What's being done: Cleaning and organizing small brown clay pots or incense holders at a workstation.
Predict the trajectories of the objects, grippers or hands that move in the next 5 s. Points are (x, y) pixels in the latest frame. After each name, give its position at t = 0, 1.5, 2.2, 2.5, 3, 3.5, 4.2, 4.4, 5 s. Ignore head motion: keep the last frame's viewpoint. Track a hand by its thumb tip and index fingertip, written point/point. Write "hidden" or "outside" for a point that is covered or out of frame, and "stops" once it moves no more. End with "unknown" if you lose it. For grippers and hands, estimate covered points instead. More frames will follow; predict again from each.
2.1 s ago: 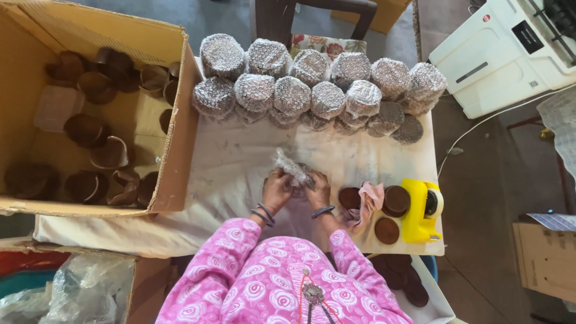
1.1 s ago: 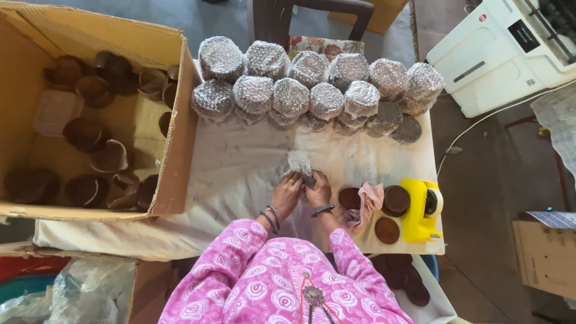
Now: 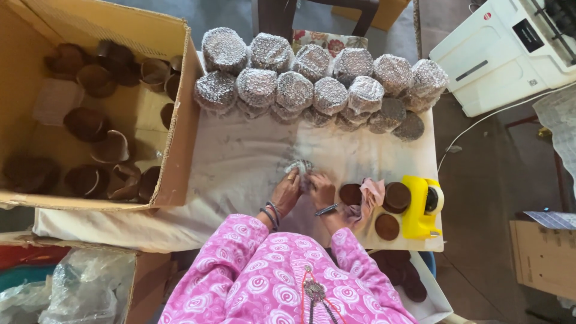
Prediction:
right hand: (310, 181)/(306, 175) (307, 182)/(307, 175) (306, 188)/(302, 178) (310, 195)/(303, 179) (301, 178)/(311, 165) (311, 182)/(317, 167) (308, 185)/(321, 169) (308, 184)/(311, 175) (305, 183)/(307, 178)

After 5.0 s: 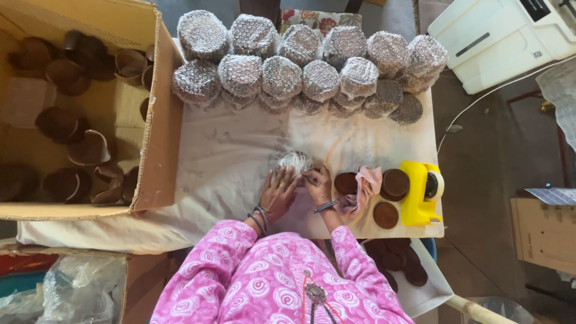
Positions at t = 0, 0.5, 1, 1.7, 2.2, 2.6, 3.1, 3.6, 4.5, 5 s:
right hand: (302, 178)/(303, 172) (302, 185)/(299, 173) (301, 186)/(296, 172) (304, 187)/(300, 174) (349, 222)/(350, 215) (439, 227)/(441, 226) (428, 205)/(428, 204) (434, 203)/(436, 205) (427, 222)/(429, 226) (340, 198)/(342, 200)

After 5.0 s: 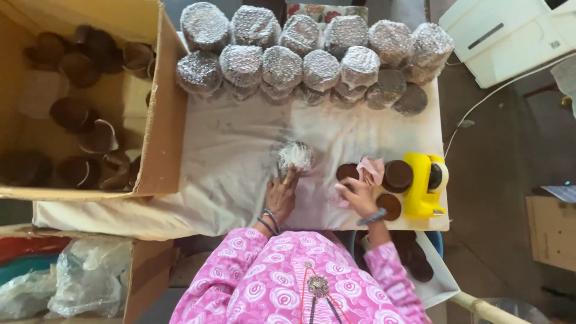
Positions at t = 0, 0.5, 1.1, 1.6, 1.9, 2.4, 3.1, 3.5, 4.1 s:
right hand: (338, 186)/(340, 189) (300, 160)/(308, 166) (302, 166)/(304, 168) (321, 178)/(322, 181) (352, 204)/(352, 204) (442, 197)/(446, 197) (435, 211)/(432, 214) (442, 226)/(447, 228) (304, 169)/(305, 166)

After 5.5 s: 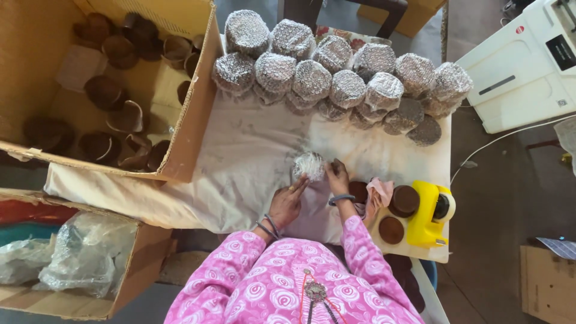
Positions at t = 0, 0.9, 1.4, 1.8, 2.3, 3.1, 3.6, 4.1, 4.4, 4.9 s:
bubble-wrapped clay piece: (309, 167) (282, 184) (300, 190) (318, 190) (420, 164) (432, 132) (426, 132) (426, 132) (431, 131) (431, 130)
left hand: (295, 200)/(308, 180) (268, 169)/(281, 172) (282, 173)/(302, 177) (291, 176)/(300, 178) (275, 178)/(282, 185) (276, 176)/(282, 187) stops
right hand: (322, 166)/(333, 158) (290, 201)/(295, 181) (312, 198)/(311, 195) (327, 198)/(325, 193) (428, 175)/(432, 174) (451, 129)/(451, 130) (444, 124)/(442, 122) (442, 124)/(444, 120) (431, 129)/(457, 121) (416, 137)/(455, 125)

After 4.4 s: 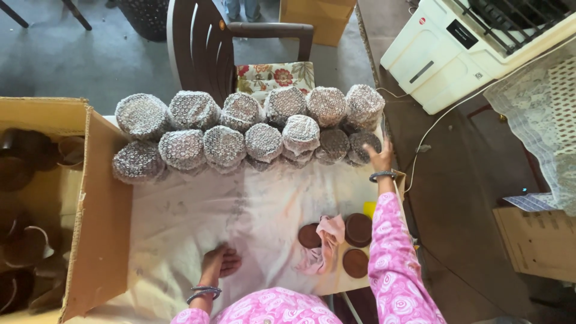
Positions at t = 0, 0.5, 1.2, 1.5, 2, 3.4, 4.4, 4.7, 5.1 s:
pink cloth: (326, 243) (326, 243) (313, 255) (319, 265) (297, 246) (289, 240) (286, 236) stops
brown clay holder with cut rim: (43, 287) (43, 287) (43, 287) (43, 287) (43, 287) (43, 287) (43, 287) (40, 278) (7, 265)
brown clay pot with pale rim: (27, 247) (27, 247) (27, 247) (27, 247) (27, 247) (27, 247) (27, 247) (31, 242) (21, 224)
small stack of brown clay discs: (310, 236) (310, 236) (310, 236) (310, 236) (313, 235) (325, 242) stops
left hand: (225, 243)/(235, 252) (226, 243)/(235, 251) (223, 242)/(231, 249) (223, 243)/(232, 249) (220, 243)/(230, 249) outside (58, 241)/(38, 246) (75, 267)/(59, 252) (46, 248)/(32, 222)
right hand: (363, 145)/(385, 130) (352, 156)/(383, 135) (314, 251)/(321, 224) (327, 265)/(324, 246) (290, 250)/(287, 240) (278, 250)/(285, 231) stops

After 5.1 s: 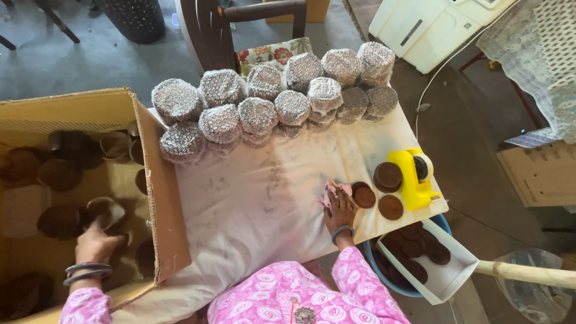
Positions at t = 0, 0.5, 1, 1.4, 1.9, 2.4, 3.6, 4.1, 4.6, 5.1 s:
pink cloth: (335, 192) (335, 193) (345, 194) (333, 194) (297, 182) (306, 199) (336, 190) (309, 195) (307, 196) (303, 193)
brown clay holder with cut rim: (115, 241) (78, 230) (225, 196) (302, 191) (299, 196) (298, 184) (313, 197) (308, 207) stops
brown clay pot with pale rim: (105, 212) (114, 194) stops
left hand: (121, 237)/(102, 217) (71, 222)/(72, 222) (214, 204)/(221, 195) (294, 192)/(300, 187) (297, 196)/(302, 194) (290, 181)/(293, 183) (314, 212)/(315, 208) (311, 216)/(312, 212) (308, 218)/(309, 217) (302, 219)/(305, 215)
right hand: (326, 207)/(330, 190) (328, 207)/(331, 190) (344, 192)/(341, 189) (335, 190)/(335, 188) (299, 187)/(298, 177) (308, 208)/(304, 195) (338, 180)/(335, 178) (308, 195)/(307, 183) (308, 211)/(301, 198) (301, 190)/(303, 185)

